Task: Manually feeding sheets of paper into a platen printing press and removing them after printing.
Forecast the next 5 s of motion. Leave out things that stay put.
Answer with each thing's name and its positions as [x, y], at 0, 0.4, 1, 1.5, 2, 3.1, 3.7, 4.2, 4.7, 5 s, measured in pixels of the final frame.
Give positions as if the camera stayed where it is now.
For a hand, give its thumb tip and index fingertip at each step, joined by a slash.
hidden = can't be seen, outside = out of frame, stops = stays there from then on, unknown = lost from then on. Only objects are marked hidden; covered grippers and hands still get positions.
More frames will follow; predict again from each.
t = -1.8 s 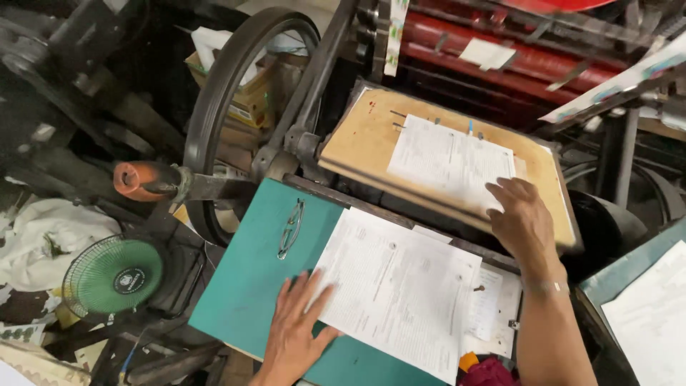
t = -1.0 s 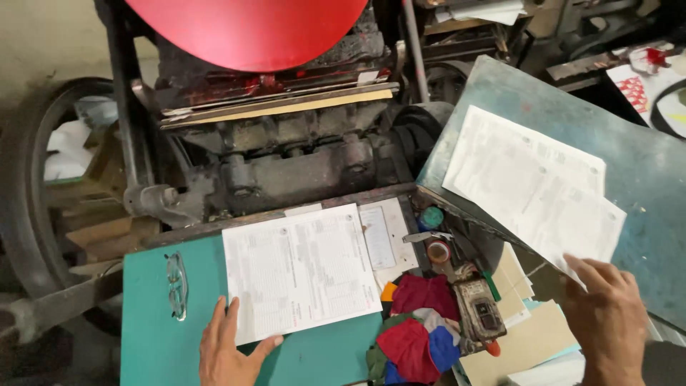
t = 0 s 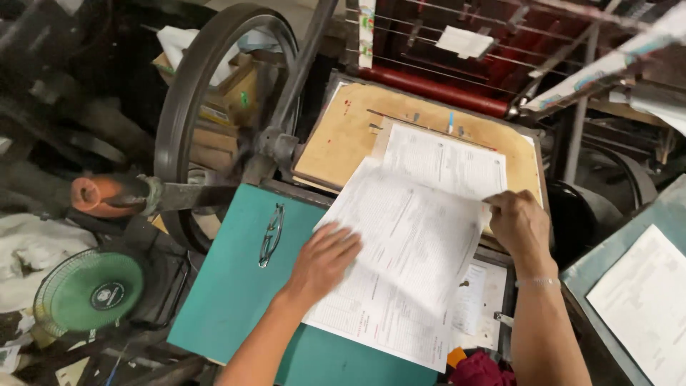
white printed form sheet: [405, 234] [382, 291] [401, 288] [401, 288] [401, 288] hidden hidden hidden hidden hidden
white printed form sheet: [445, 169] [448, 166] hidden hidden [418, 202] [396, 295] [396, 295] [396, 295] hidden hidden
white printed form sheet: [648, 302] [648, 302] outside [656, 341] [475, 197] hidden [462, 149] [411, 217] [383, 300] [397, 286]
white printed form sheet: hidden hidden hidden outside outside [683, 345] [569, 299] [455, 178] [443, 172] hidden
left hand: [345, 255]/[358, 243] [338, 331]/[323, 284] [333, 323]/[318, 270] [376, 279]/[364, 240] [389, 215]/[394, 201] [337, 322]/[318, 276] [414, 254]/[411, 220] [365, 236]/[374, 226] [336, 343]/[309, 283] [335, 333]/[316, 280]
right hand: [498, 208]/[486, 202] [490, 230]/[493, 210] outside outside [528, 249]/[512, 243] outside outside/[609, 378] [506, 217]/[492, 210] [489, 243]/[496, 215] [599, 337]/[633, 335]

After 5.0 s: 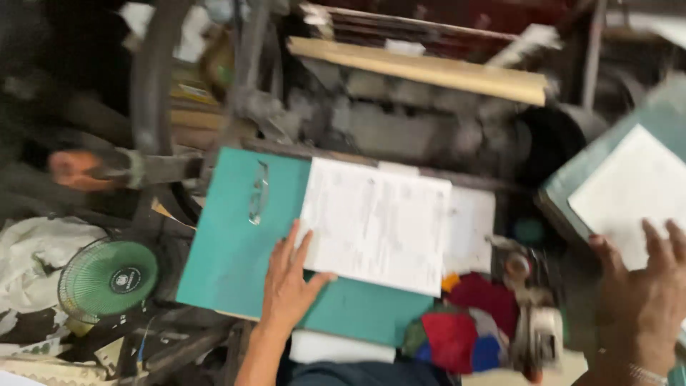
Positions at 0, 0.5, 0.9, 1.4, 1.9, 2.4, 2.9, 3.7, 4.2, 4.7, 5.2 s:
white printed form sheet: hidden hidden hidden [401, 151] [377, 224] [382, 236] [382, 236] [382, 236] hidden hidden hidden
white printed form sheet: [638, 193] [616, 213] [590, 192] [445, 110] [425, 99] hidden hidden [384, 171] [374, 233] [386, 228] [386, 228]
white printed form sheet: hidden hidden hidden [635, 211] [635, 211] [681, 241] [667, 273] [428, 107] [432, 82] [420, 104] [408, 123]
white printed form sheet: hidden hidden hidden hidden hidden hidden hidden [643, 224] [643, 224] [680, 240] [633, 246]
left hand: [334, 281]/[307, 233] [324, 267]/[297, 221] [383, 169]/[375, 138] [362, 173]/[367, 162] [342, 282]/[320, 231] [334, 289]/[323, 232] [340, 270]/[322, 214] [339, 204]/[348, 192] [342, 293]/[313, 236] [333, 275]/[310, 228] [365, 216]/[354, 187]
right hand: [593, 243]/[627, 234] [650, 324]/[652, 319] [610, 283]/[605, 275] [501, 149]/[486, 146] [460, 157]/[459, 133] [653, 314]/[675, 318] [648, 347]/[672, 334] [487, 141]/[472, 136] [496, 200]/[500, 182] [680, 323]/[676, 322] [635, 336]/[640, 314]

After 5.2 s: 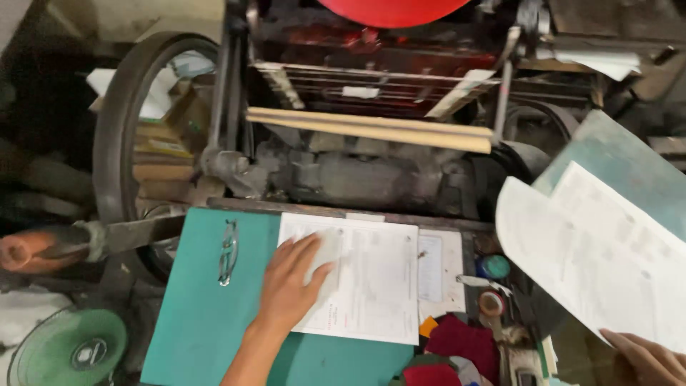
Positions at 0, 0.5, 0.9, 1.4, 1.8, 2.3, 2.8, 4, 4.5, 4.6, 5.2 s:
white printed form sheet: [364, 173] [356, 191] [332, 289] [348, 283] [348, 283] [348, 283] [348, 283] hidden hidden hidden hidden
white printed form sheet: [590, 268] [407, 171] [381, 153] [381, 151] [381, 149] [381, 146] [339, 216] [355, 281] [355, 281] [355, 281] hidden
white printed form sheet: [627, 220] [627, 220] [627, 220] [608, 258] [631, 299] [595, 265] [395, 156] hidden [372, 148] [365, 154] [339, 287]
white printed form sheet: hidden hidden hidden hidden hidden hidden [572, 244] [594, 280] [487, 208] [454, 189] [375, 150]
left hand: [331, 266]/[318, 238] [337, 219]/[340, 202] [292, 334]/[295, 317] [307, 336]/[281, 290] [302, 324]/[273, 276] [366, 232]/[356, 202] [302, 248]/[311, 233] [310, 327]/[279, 276] [385, 215]/[372, 175] [381, 209]/[366, 168] [292, 338]/[292, 315]
right hand: [609, 359]/[609, 336] [454, 204]/[442, 203] [415, 179]/[407, 165] [568, 316]/[621, 306] [604, 358]/[635, 349] [615, 340]/[609, 330] [450, 181]/[439, 177] [608, 363]/[618, 351] [548, 284]/[535, 269] [511, 248]/[495, 240] [416, 185]/[409, 168]

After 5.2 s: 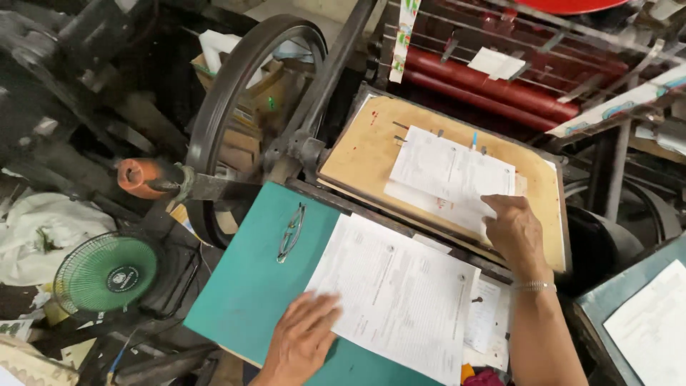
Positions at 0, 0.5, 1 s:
white printed form sheet: [654, 327] [684, 355] outside
left hand: [330, 328]/[337, 307] [342, 332]/[334, 276] [352, 316]/[335, 266]
right hand: [486, 220]/[484, 201] outside outside

